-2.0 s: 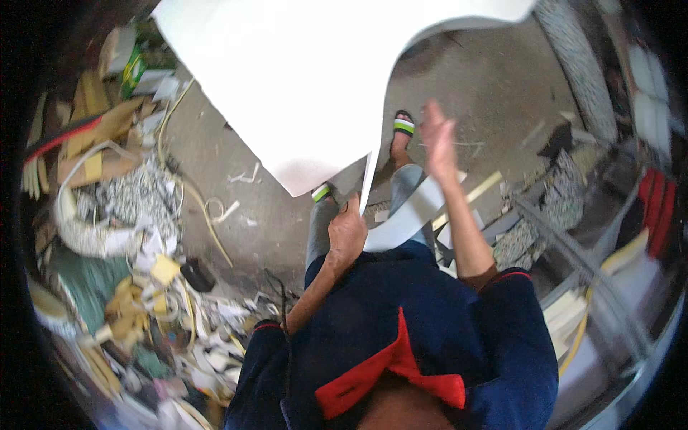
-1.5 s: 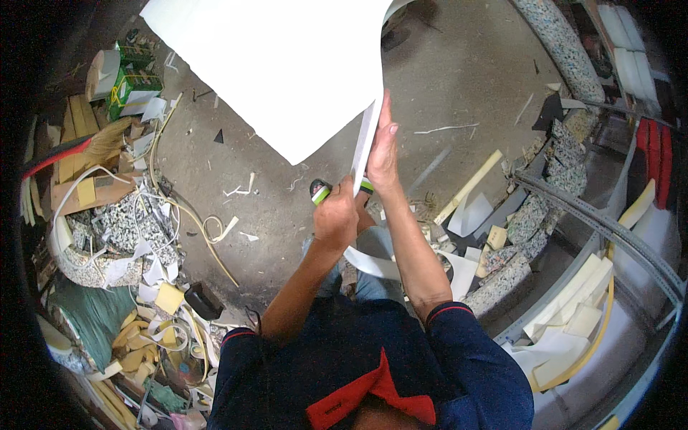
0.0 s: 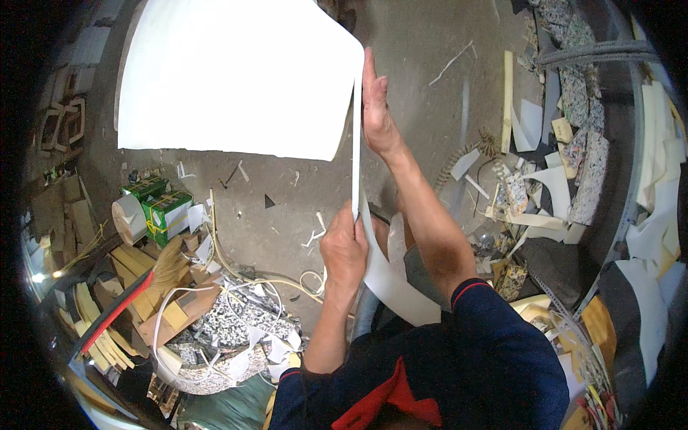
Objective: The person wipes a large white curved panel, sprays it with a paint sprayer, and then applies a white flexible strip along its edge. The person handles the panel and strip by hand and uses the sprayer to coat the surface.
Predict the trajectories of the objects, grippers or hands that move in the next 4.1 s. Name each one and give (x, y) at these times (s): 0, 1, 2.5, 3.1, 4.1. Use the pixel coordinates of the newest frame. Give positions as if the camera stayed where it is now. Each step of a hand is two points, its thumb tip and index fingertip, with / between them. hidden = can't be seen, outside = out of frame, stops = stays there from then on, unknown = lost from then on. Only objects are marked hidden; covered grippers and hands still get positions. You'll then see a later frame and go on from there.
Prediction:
white flexible foam strip: (357, 140) (338, 171) (325, 177) stops
left hand: (356, 220)/(354, 202) (329, 218)/(329, 196) (245, 47)/(212, 41) (224, 31)/(192, 43) (227, 48)/(195, 55)
right hand: (383, 86)/(366, 52) (367, 95)/(361, 51) (380, 39)/(365, 49) (325, 13)/(330, 40) outside

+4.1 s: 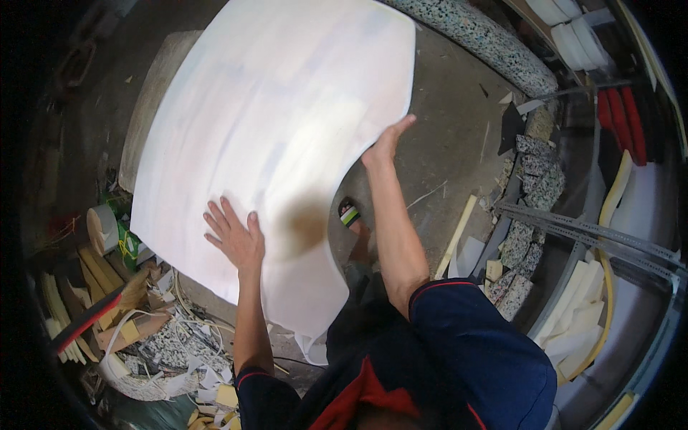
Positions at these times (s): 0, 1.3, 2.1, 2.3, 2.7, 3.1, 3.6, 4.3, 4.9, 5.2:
white flexible foam strip: (312, 340) (312, 340) (312, 340) (311, 331) (297, 328) (294, 322) (285, 312) (268, 319) (259, 308) (256, 306)
left hand: (251, 214)/(220, 202) (301, 76)/(257, 75) (307, 364)/(267, 347) (322, 345)/(297, 332) (277, 343)/(275, 331) (246, 333)/(247, 325) (215, 314)/(219, 311) (211, 296)/(217, 296) (210, 286)/(215, 284) (210, 287)/(215, 285)
right hand: (416, 114)/(389, 110) outside (421, 249)/(431, 239) (401, 260)/(409, 249) (397, 326)/(404, 323) (342, 369)/(346, 368) (304, 340)/(328, 329) (287, 340)/(323, 335) (276, 327)/(312, 327) (268, 321)/(302, 323)

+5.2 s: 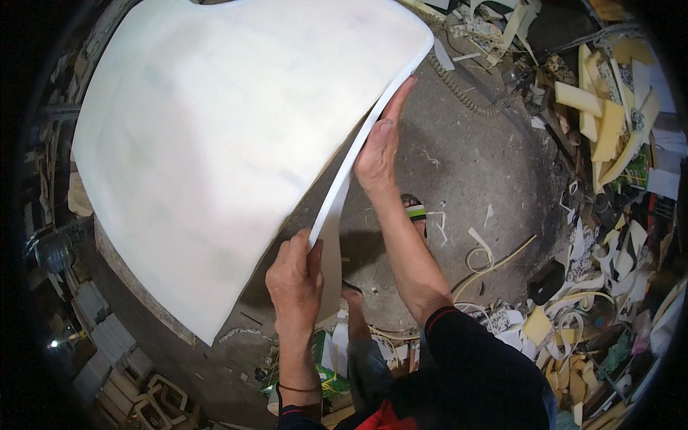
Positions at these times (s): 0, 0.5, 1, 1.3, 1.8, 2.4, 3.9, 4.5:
white flexible foam strip: (355, 150) (350, 152) (340, 160) (334, 175) (323, 200) (316, 195) (314, 209) (326, 188)
left hand: (315, 247)/(308, 232) (306, 252)/(300, 240) (296, 269)/(289, 256) (291, 302)/(285, 290) (295, 298)/(276, 286) (280, 279)/(277, 275) (275, 273)/(270, 271) (271, 299)/(268, 294)
right hand: (381, 124)/(409, 77) (359, 151)/(391, 98) (335, 176)/(376, 118) (335, 185)/(369, 124) (332, 184)/(370, 126) (292, 257)/(316, 192) (269, 319)/(268, 261) (292, 295)/(294, 249)

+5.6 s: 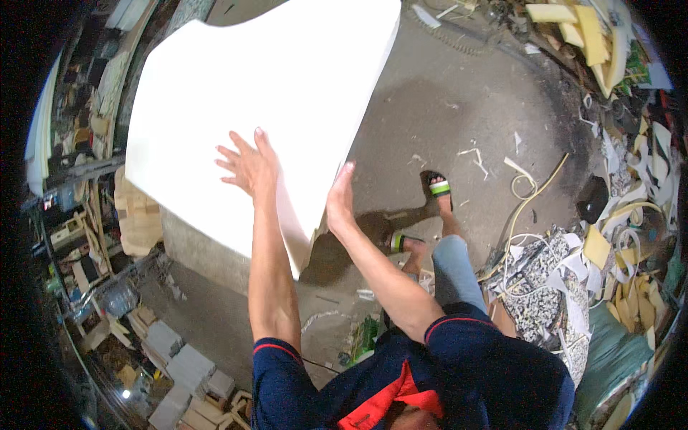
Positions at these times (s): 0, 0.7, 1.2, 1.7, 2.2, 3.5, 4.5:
left hand: (252, 136)/(227, 138) (268, 137)/(232, 140) (260, 138)/(231, 139) (262, 146)/(231, 147) (245, 158)/(224, 152) (595, 104)/(587, 100) (626, 187)/(623, 181)
right hand: (345, 160)/(352, 161) (364, 54)/(394, 57) (346, 170)/(357, 168) (391, 20)/(397, 31) (429, 148)/(436, 148) (579, 254)/(570, 256) (596, 274)/(592, 274)

